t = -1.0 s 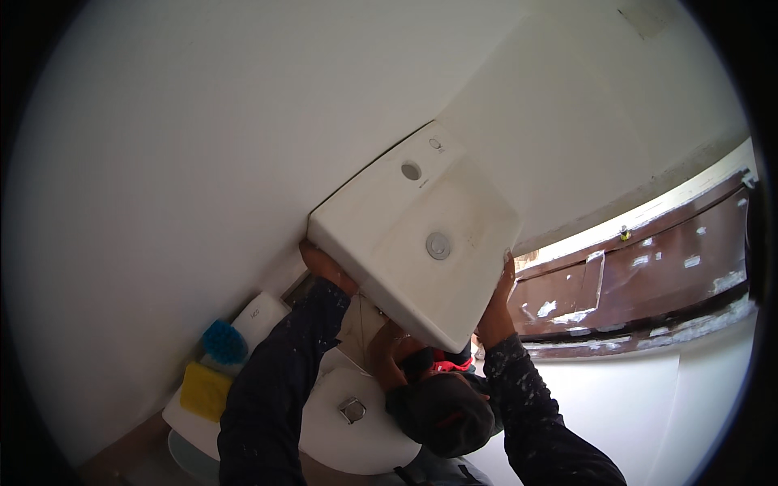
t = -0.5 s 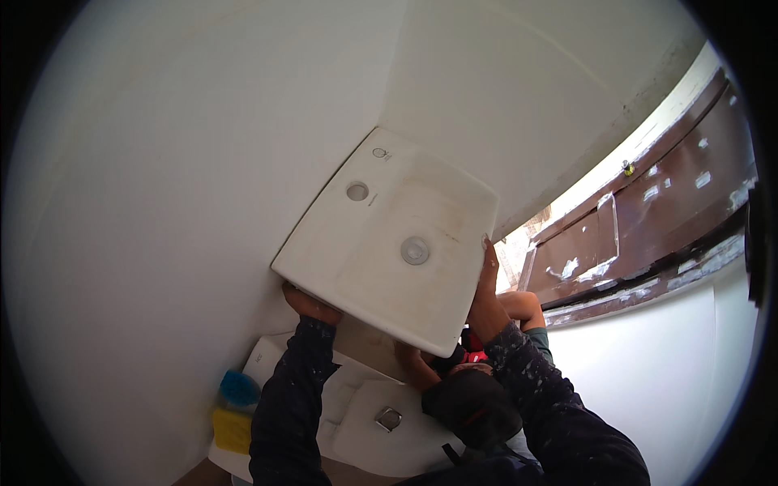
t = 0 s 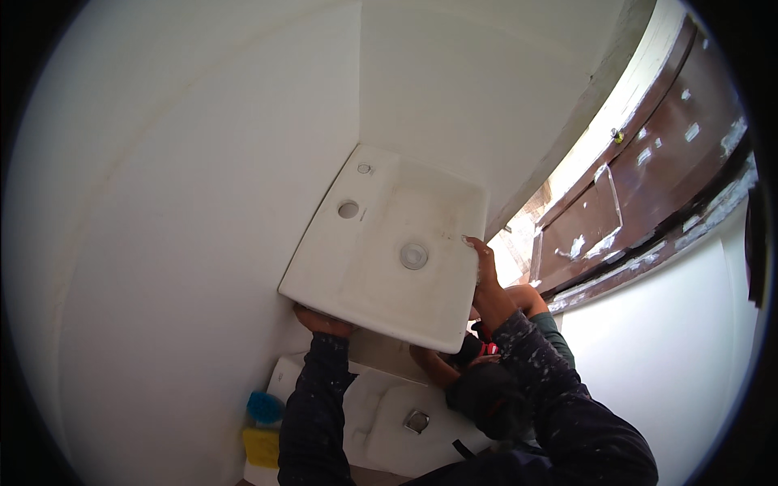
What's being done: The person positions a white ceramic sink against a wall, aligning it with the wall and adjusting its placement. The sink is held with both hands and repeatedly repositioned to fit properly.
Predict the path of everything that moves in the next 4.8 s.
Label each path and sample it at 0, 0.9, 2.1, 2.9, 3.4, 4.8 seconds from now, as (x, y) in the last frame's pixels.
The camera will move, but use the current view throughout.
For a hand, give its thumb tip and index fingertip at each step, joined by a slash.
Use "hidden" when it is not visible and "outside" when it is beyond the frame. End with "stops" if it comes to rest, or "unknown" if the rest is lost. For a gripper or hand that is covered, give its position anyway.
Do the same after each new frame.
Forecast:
right hand: (470, 238)/(452, 237) (477, 230)/(453, 233) (486, 221)/(468, 220) (483, 224)/(462, 223) (487, 223)/(466, 222) (467, 259)/(467, 236)

